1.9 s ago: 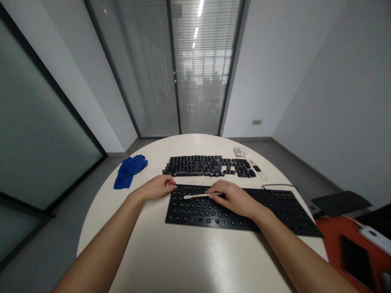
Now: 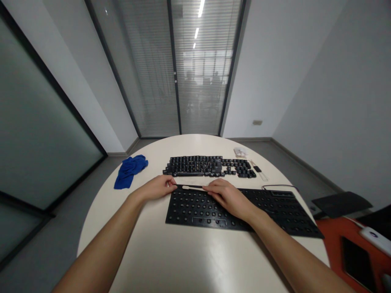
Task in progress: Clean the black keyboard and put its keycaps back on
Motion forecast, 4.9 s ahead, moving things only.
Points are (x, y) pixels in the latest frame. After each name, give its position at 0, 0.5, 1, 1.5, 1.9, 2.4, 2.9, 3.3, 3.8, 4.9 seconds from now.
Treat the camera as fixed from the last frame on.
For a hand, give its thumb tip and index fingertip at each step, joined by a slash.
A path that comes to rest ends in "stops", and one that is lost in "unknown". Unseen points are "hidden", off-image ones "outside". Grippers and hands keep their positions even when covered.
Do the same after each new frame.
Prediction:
cream toothbrush: (196, 189) (195, 193) (193, 199) (196, 208) (200, 209) (199, 199) (199, 194) (200, 191) (204, 188) (208, 189)
right hand: (209, 193)/(200, 189) (208, 195)/(198, 193) (208, 199)/(199, 199) (210, 203)/(200, 203) (212, 202)/(203, 203) (211, 195)/(203, 195) (210, 193)/(203, 192) (212, 191)/(206, 190) (216, 187)/(210, 186) (219, 187)/(213, 187)

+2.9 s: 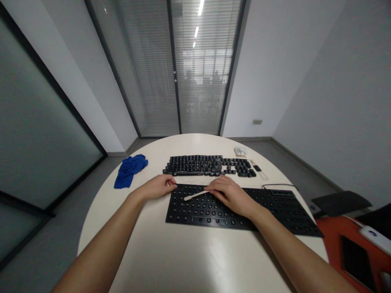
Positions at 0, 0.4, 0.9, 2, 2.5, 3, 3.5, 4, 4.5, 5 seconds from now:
cream toothbrush: (199, 194) (200, 191) (204, 187) (208, 188) (205, 192) (203, 195) (204, 200) (204, 204) (207, 206) (212, 208)
right hand: (210, 192)/(203, 191) (212, 190)/(206, 189) (216, 186)/(210, 186) (219, 186)/(213, 186) (216, 190)/(210, 190) (216, 193)/(208, 193) (216, 195)/(208, 196) (216, 198)/(209, 199) (217, 199)/(211, 203) (220, 201)/(215, 204)

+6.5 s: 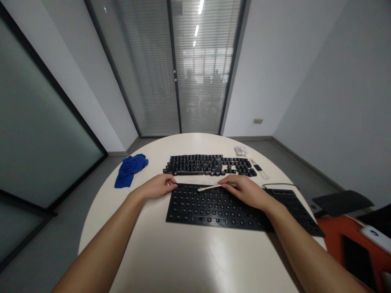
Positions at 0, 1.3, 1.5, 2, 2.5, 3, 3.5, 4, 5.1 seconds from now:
cream toothbrush: (212, 187) (215, 184) (213, 186) (207, 191) (207, 196) (209, 205) (216, 209) (218, 206) (212, 190)
black keyboard base without keycaps: (238, 209) (228, 207) stops
left hand: (177, 186)/(175, 187) (175, 186)/(174, 187) (175, 185)/(175, 186) (183, 186)/(182, 183) (185, 192)/(186, 185) stops
right hand: (223, 185)/(218, 186) (226, 183)/(222, 184) (224, 184)/(219, 185) (218, 189)/(213, 189) (219, 193)/(212, 194) (220, 199)/(214, 201) (226, 203)/(219, 205) (226, 200)/(220, 201) (221, 187)/(216, 188)

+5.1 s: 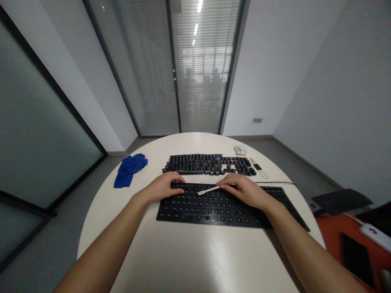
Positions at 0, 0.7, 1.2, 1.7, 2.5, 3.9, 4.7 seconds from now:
cream toothbrush: (211, 189) (216, 183) (215, 182) (213, 185) (214, 197) (226, 209) (220, 202)
right hand: (221, 186)/(216, 187) (226, 181)/(221, 182) (226, 180)/(222, 182) (223, 183)/(219, 185) (222, 196)/(219, 195) (228, 205)/(230, 204) (224, 197)/(227, 198)

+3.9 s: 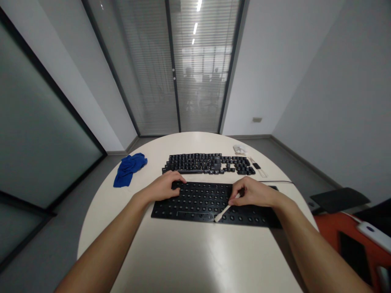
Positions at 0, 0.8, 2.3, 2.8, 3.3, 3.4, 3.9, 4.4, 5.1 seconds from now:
cream toothbrush: (227, 208) (221, 201) (220, 180) (220, 186) (220, 190) (222, 188) (230, 181) (224, 188) (225, 201)
right hand: (229, 204)/(231, 203) (225, 196)/(227, 197) (230, 177)/(228, 180) (228, 181)/(226, 184) (226, 184)/(225, 186) (229, 182)/(227, 184) (238, 177)/(236, 178) (230, 182)/(229, 183) (229, 192)/(225, 190)

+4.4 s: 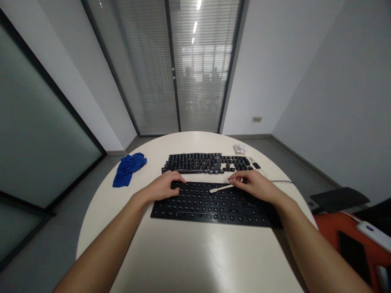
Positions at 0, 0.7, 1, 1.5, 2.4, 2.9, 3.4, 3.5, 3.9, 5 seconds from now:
cream toothbrush: (224, 187) (225, 201) (227, 205) (223, 210) (222, 202) (217, 196) (215, 192) (216, 191) (218, 187) (222, 183)
left hand: (177, 189)/(186, 184) (177, 188)/(186, 184) (177, 189)/(186, 184) (171, 188)/(180, 183) (186, 186)/(187, 183) stops
right hand: (230, 181)/(229, 183) (229, 192)/(225, 190) (229, 196)/(224, 192) (225, 200)/(221, 197) (225, 193)/(221, 190) (222, 188)/(220, 186) (221, 185)/(219, 185) (222, 184)/(220, 184) (225, 181)/(224, 181) (230, 177)/(228, 177)

